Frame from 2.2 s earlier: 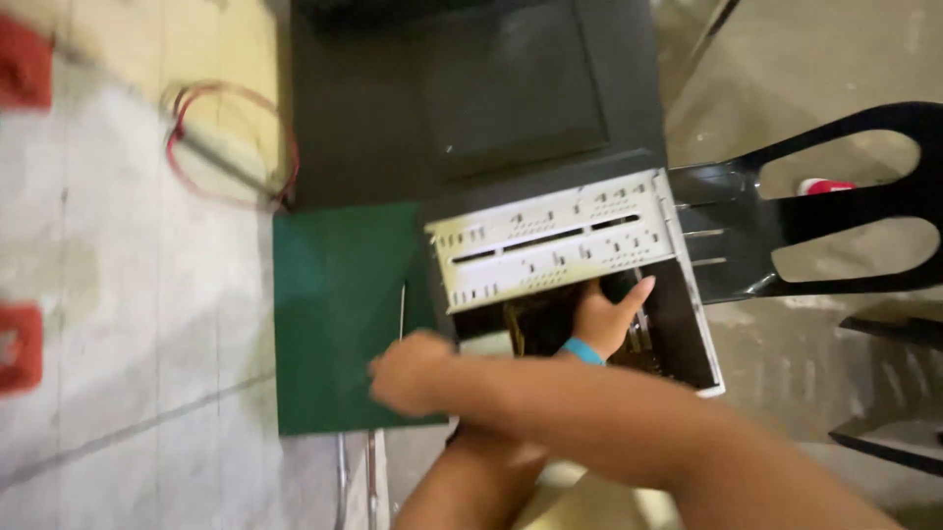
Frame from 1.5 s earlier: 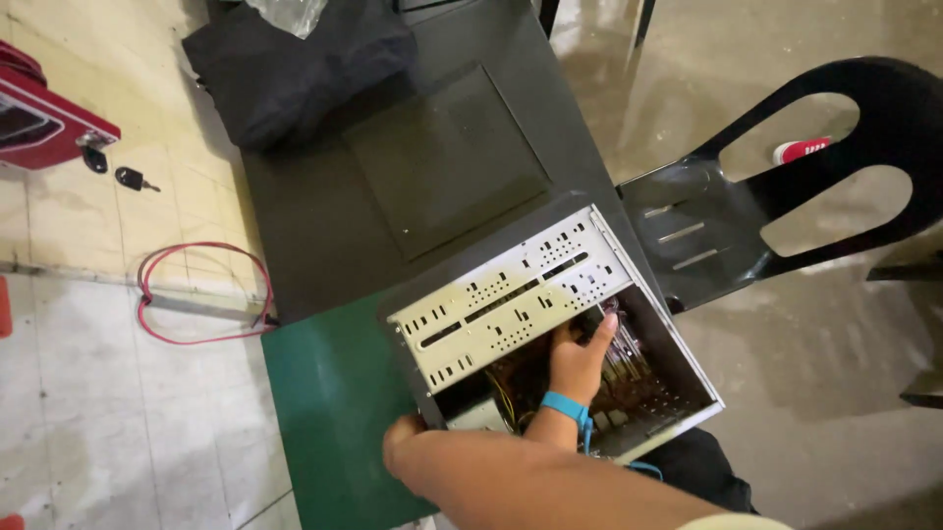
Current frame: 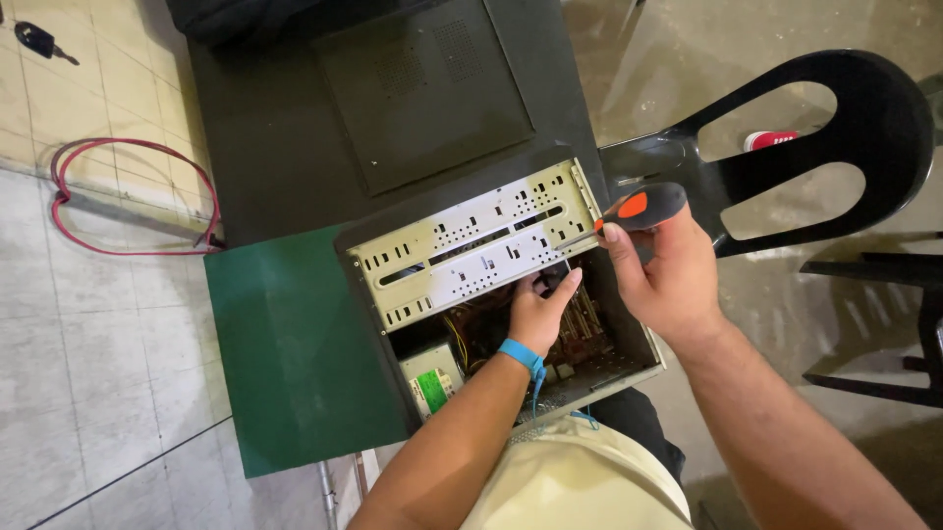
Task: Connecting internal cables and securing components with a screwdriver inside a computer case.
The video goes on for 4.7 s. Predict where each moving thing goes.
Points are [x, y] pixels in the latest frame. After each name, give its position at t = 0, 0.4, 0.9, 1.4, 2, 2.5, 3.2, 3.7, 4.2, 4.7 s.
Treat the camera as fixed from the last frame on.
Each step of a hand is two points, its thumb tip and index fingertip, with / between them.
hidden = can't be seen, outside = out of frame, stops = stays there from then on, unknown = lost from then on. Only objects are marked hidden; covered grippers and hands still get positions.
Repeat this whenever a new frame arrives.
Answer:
orange and black screwdriver: [601, 225] [599, 228] [586, 239] [584, 241] [590, 243] [584, 239] [587, 254] [583, 246] stops
right hand: [617, 224]/[623, 213] [612, 227]/[623, 217] [587, 250]/[613, 216] [569, 224]/[648, 220] [565, 229]/[651, 218] [588, 246]/[640, 206] [580, 226]/[677, 248] [570, 236]/[662, 221] [596, 260]/[635, 212] [584, 247]/[654, 230]

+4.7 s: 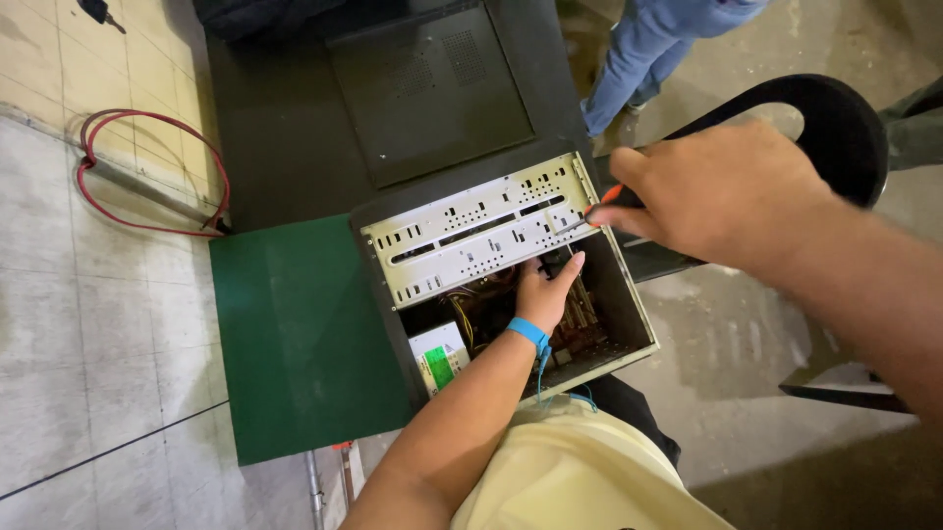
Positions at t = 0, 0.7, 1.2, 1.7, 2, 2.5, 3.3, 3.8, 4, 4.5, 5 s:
orange and black screwdriver: [595, 211] [601, 199] [607, 205] [603, 208] [609, 203] [604, 207] [671, 283] [297, 329] [313, 351] [340, 342] [349, 343]
left hand: [579, 257]/[550, 249] [579, 257]/[538, 248] [578, 258]/[545, 245] [578, 257]/[544, 244] [580, 257]/[543, 246] [579, 258]/[531, 252] [565, 312]/[561, 284] [314, 325]/[327, 330] [327, 351]/[327, 350] [350, 348]/[335, 343] [363, 343]/[337, 333]
right hand: [600, 208]/[661, 196] [606, 207]/[652, 174] [593, 190]/[670, 205] [588, 177]/[687, 219] [606, 203]/[659, 177] [613, 185]/[673, 174] [770, 241]/[751, 295] [668, 306]/[652, 312] [738, 315]/[719, 334] [627, 354]/[614, 364] [665, 291]/[643, 289]

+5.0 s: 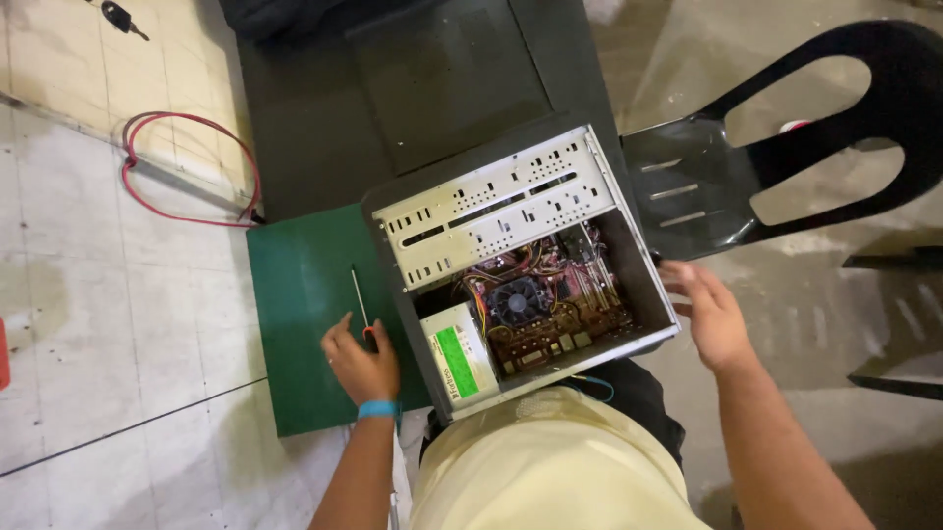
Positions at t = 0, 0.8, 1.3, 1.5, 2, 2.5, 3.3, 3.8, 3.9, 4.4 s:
left hand: [381, 327]/[355, 317] [404, 293]/[406, 282] [544, 304]/[546, 289] [543, 307]/[539, 307] [563, 326]/[551, 330] [557, 313]/[555, 314] [619, 311]/[594, 303] [624, 319]/[598, 315] [614, 319]/[587, 315] [612, 327]/[590, 306]
right hand: [684, 270]/[663, 269] [672, 299]/[634, 293] [637, 340]/[625, 333] [650, 345]/[636, 343] [656, 349]/[639, 346] [664, 350]/[648, 348] [671, 322]/[653, 321] [671, 337]/[655, 336] [671, 338]/[655, 338] [663, 343]/[647, 343]

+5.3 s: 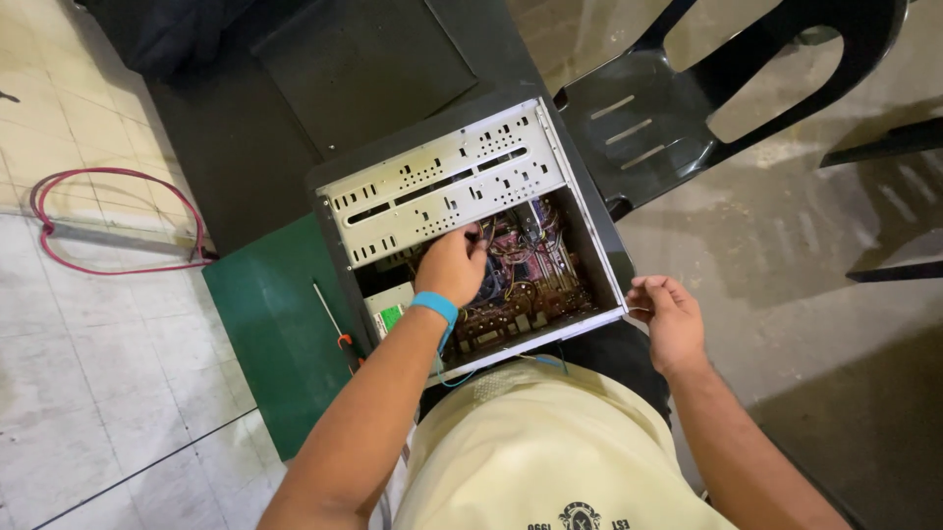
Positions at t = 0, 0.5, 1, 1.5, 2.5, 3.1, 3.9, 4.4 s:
power cable with black connector: [480, 240] [510, 267] [511, 280] [493, 270] [505, 274] [523, 283] [498, 295] [505, 296]
left hand: [487, 250]/[475, 240] [526, 312]/[533, 313] [522, 282]/[533, 272] [483, 247]/[496, 249] [490, 253]/[493, 255] [495, 301]/[494, 295] [489, 285]/[490, 283] [504, 299]/[498, 267]
right hand: [652, 284]/[634, 286] [650, 290]/[633, 292] [650, 278]/[634, 279] [558, 277]/[545, 282] [521, 284]/[518, 273] [571, 272]/[552, 270] [508, 314]/[507, 293] [499, 311]/[514, 297]

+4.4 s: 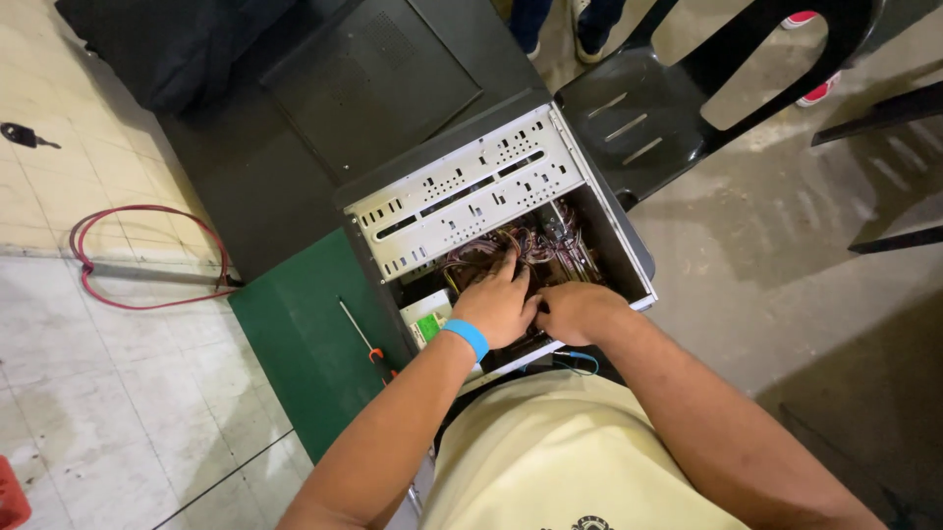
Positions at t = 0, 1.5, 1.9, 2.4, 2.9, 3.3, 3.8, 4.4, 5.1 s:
power cable with black connector: [533, 299] [525, 298] [528, 303] [527, 305] [536, 288] [531, 267] [526, 276] [546, 260] [562, 253]
left hand: [534, 302]/[523, 272] [488, 241]/[491, 243] [498, 259]/[499, 246] [487, 263]/[498, 253] [488, 257]/[486, 239] [510, 268]/[511, 253] [541, 284]/[524, 266] [531, 249]/[541, 238] [542, 232]/[562, 216]
right hand: [530, 314]/[541, 299] [528, 314]/[537, 294] [527, 316]/[538, 295] [531, 314]/[537, 293] [542, 302]/[540, 280] [531, 278]/[525, 276] [535, 282]/[530, 269] [548, 274]/[551, 272] [573, 260]/[574, 258]

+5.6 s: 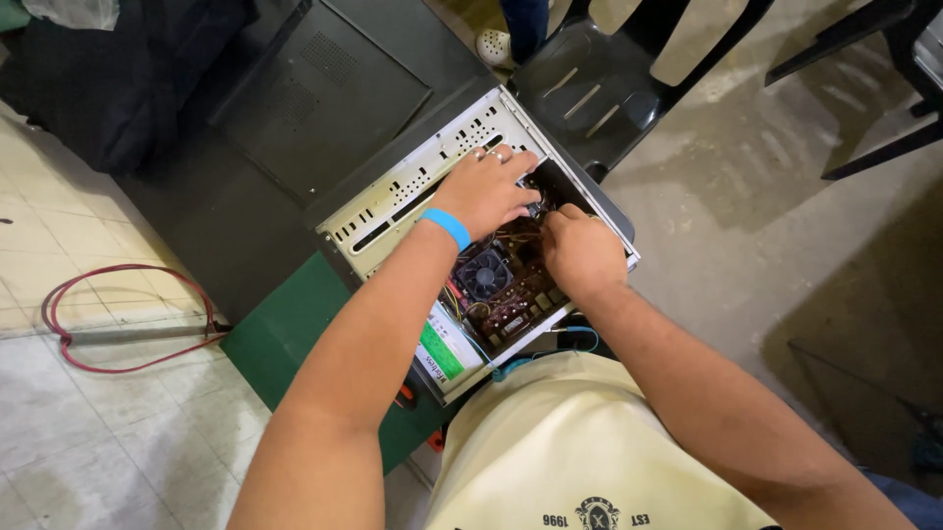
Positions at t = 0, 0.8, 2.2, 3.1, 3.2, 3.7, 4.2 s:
power cable with black connector: [538, 227] [536, 223] [536, 222] [527, 254] [528, 253] [522, 260] [520, 263]
left hand: [528, 209]/[529, 200] [523, 201]/[523, 200] [523, 203]/[526, 204] [527, 252]/[519, 249] [529, 251]/[521, 249] [520, 256]/[518, 255] [517, 267]/[517, 260]
right hand: [547, 234]/[554, 236] [548, 231]/[555, 236] [545, 234]/[550, 235] [539, 259]/[531, 244] [540, 257]/[530, 245] [533, 271]/[528, 255] [528, 277]/[516, 272]

